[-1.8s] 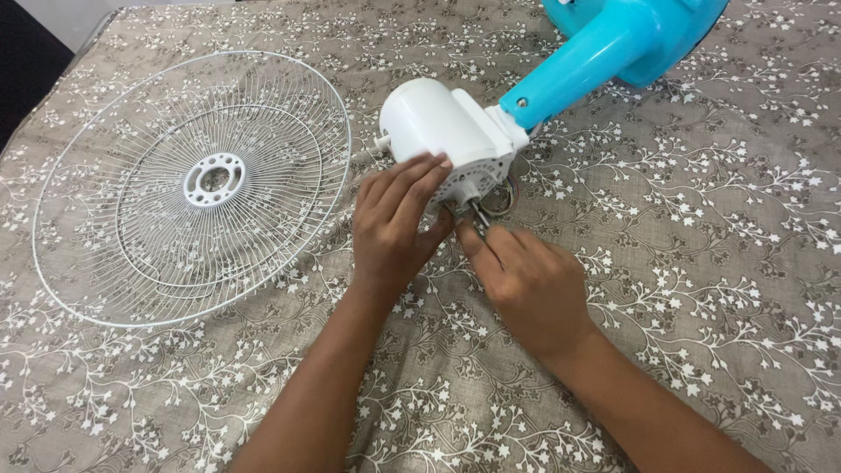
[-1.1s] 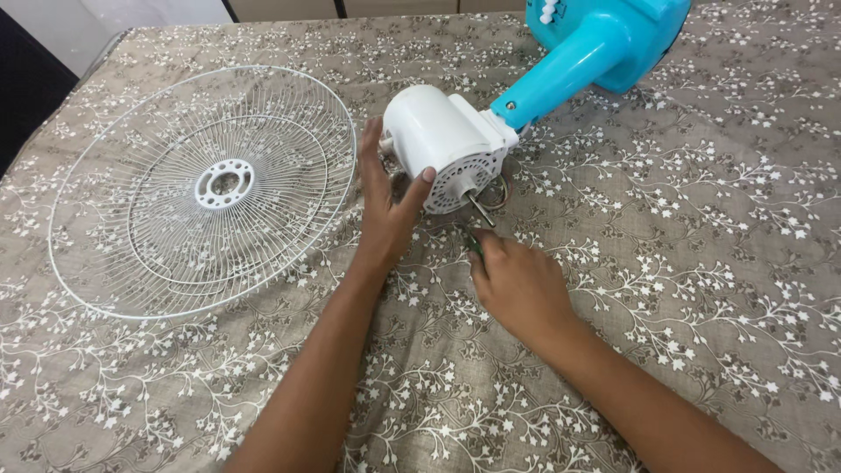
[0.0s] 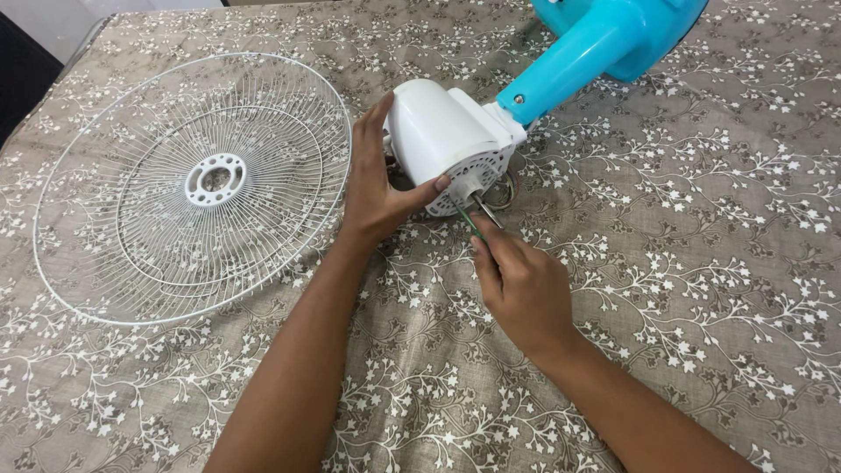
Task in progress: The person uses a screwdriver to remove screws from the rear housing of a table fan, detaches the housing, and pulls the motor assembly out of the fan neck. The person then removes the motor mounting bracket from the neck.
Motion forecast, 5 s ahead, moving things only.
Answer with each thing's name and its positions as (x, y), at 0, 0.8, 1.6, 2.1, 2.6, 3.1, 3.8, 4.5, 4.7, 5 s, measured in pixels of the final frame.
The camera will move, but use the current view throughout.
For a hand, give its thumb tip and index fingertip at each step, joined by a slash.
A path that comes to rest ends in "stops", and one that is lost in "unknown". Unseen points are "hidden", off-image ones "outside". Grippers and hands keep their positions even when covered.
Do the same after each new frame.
green-handled screwdriver: (474, 230) (471, 229) (476, 238) (477, 239) (475, 235) (464, 230) (461, 227) (461, 223) (459, 222) (483, 233)
right hand: (476, 246)/(475, 217) (478, 245)/(473, 219) (470, 247)/(476, 222) (474, 244)/(479, 234) (470, 241)/(477, 229) (461, 242)/(469, 228) (452, 241)/(466, 217) (462, 237)/(470, 213) (459, 233)/(468, 212) (481, 242)/(462, 212)

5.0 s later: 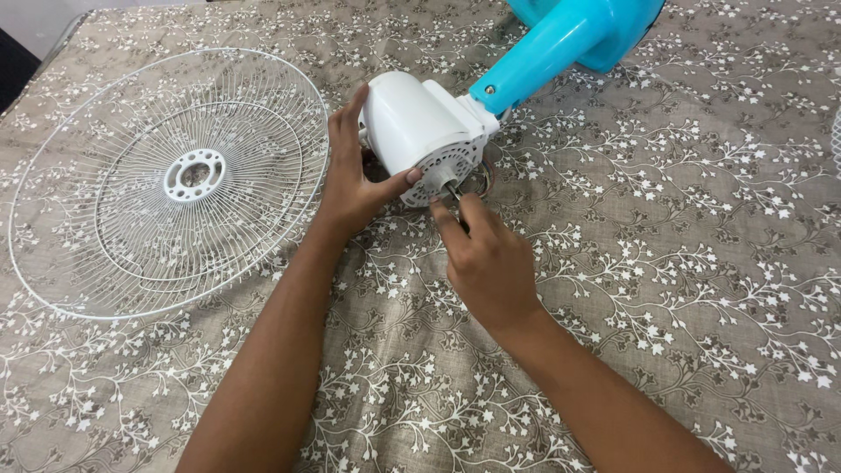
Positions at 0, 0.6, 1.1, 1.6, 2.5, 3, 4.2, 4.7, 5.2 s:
right hand: (458, 233)/(439, 203) (451, 227)/(435, 204) (437, 220)/(449, 201) (434, 222)/(446, 204) (439, 226)/(441, 209) (430, 224)/(447, 210) (472, 256)/(451, 245) (467, 253)/(454, 230) (466, 256)/(465, 251)

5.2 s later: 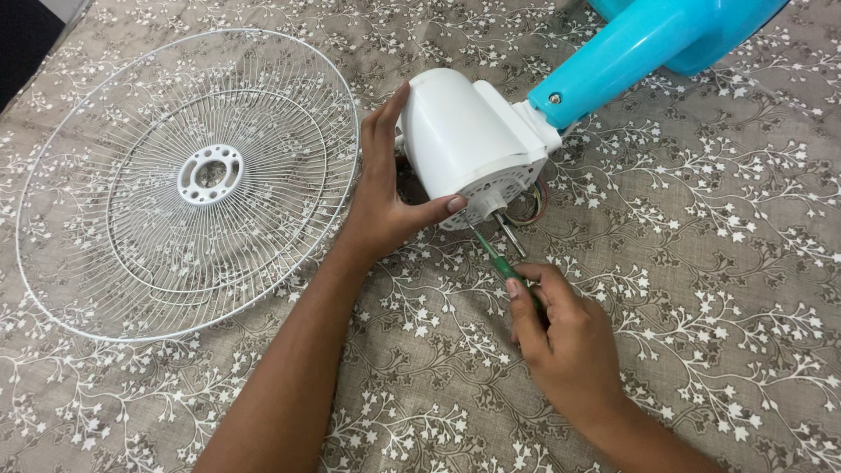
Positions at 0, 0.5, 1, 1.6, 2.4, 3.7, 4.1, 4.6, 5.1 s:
green-handled screwdriver: (505, 268) (506, 267) (508, 265) (507, 264) (504, 264) (496, 266) (484, 239) stops
right hand: (513, 295)/(512, 286) (516, 294)/(515, 283) (517, 294)/(511, 287) (517, 291)/(513, 280) (512, 278)/(505, 256) (494, 294)/(480, 264) (508, 293)/(495, 243) stops

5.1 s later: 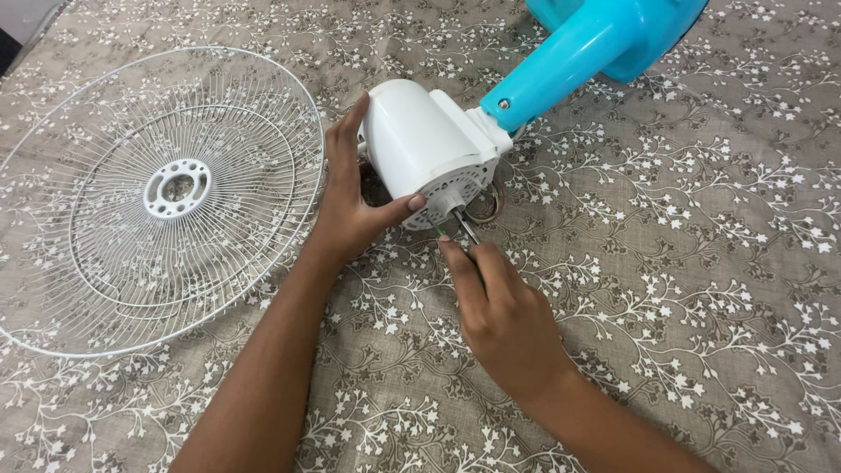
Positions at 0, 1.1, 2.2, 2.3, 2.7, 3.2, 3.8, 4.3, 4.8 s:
green-handled screwdriver: (440, 234) (459, 261) (457, 257) (457, 257) (459, 264) (449, 262) (432, 241) hidden hidden
right hand: (470, 282)/(452, 241) (456, 276)/(451, 254) (459, 269)/(451, 252) (459, 268)/(451, 252) (450, 272)/(448, 238) (446, 277)/(448, 240) (448, 270)/(446, 233) (441, 261)/(438, 233) (446, 257)/(445, 228)

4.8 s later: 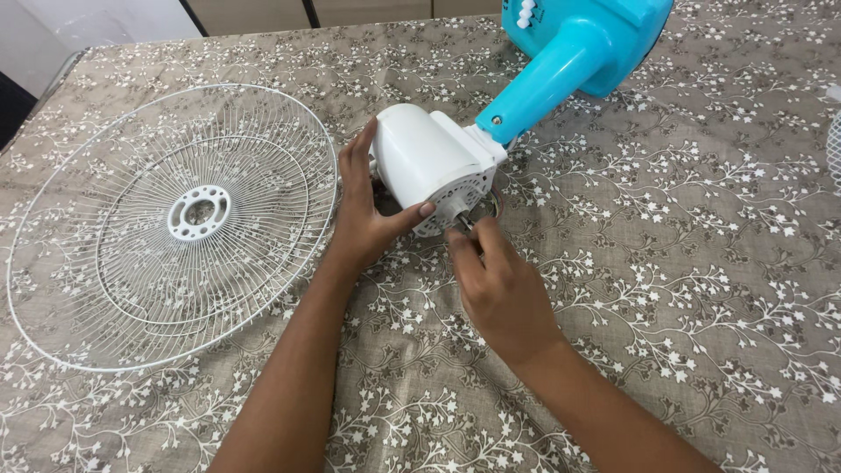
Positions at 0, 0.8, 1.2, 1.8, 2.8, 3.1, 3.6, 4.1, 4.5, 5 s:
green-handled screwdriver: hidden hidden hidden (464, 276) (469, 259) (468, 259) (464, 258) (455, 245) (450, 246) (474, 255)
right hand: (461, 258)/(459, 231) (448, 256)/(467, 236) (466, 261)/(458, 232) (454, 282)/(457, 273) (467, 269)/(464, 244) (465, 269)/(462, 246) (464, 272)/(461, 243) (457, 262)/(465, 235) (454, 265)/(461, 237) (455, 265)/(460, 239)

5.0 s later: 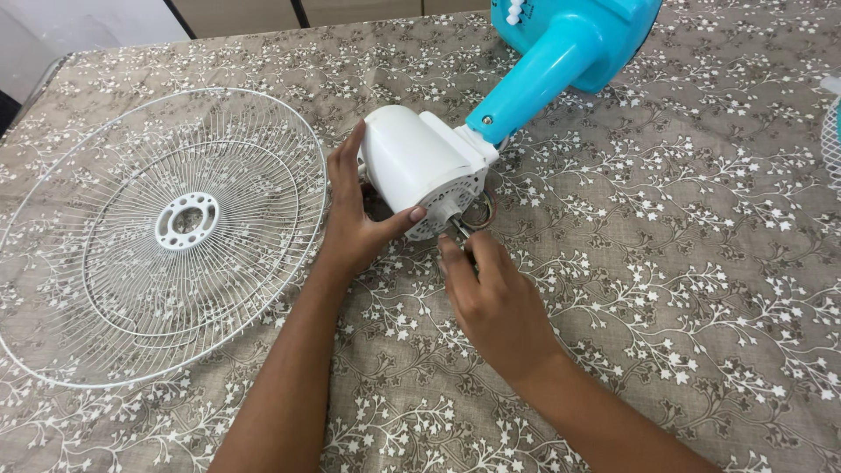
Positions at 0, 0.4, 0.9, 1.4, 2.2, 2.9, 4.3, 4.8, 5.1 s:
green-handled screwdriver: (469, 259) (469, 263) hidden hidden hidden (430, 249) stops
left hand: (427, 214)/(360, 122) (428, 215)/(361, 121) (427, 214)/(359, 124) (429, 216)/(360, 121) (425, 215)/(356, 122) (391, 185)/(360, 123) (390, 186)/(357, 128) (415, 208)/(359, 123) (413, 206)/(356, 125)
right hand: (449, 270)/(454, 243) (459, 267)/(452, 241) (458, 266)/(453, 241) (456, 263)/(453, 239) (448, 265)/(442, 244) (434, 241)/(439, 226) (426, 240)/(442, 222) (427, 243)/(435, 225) (415, 243)/(439, 222)

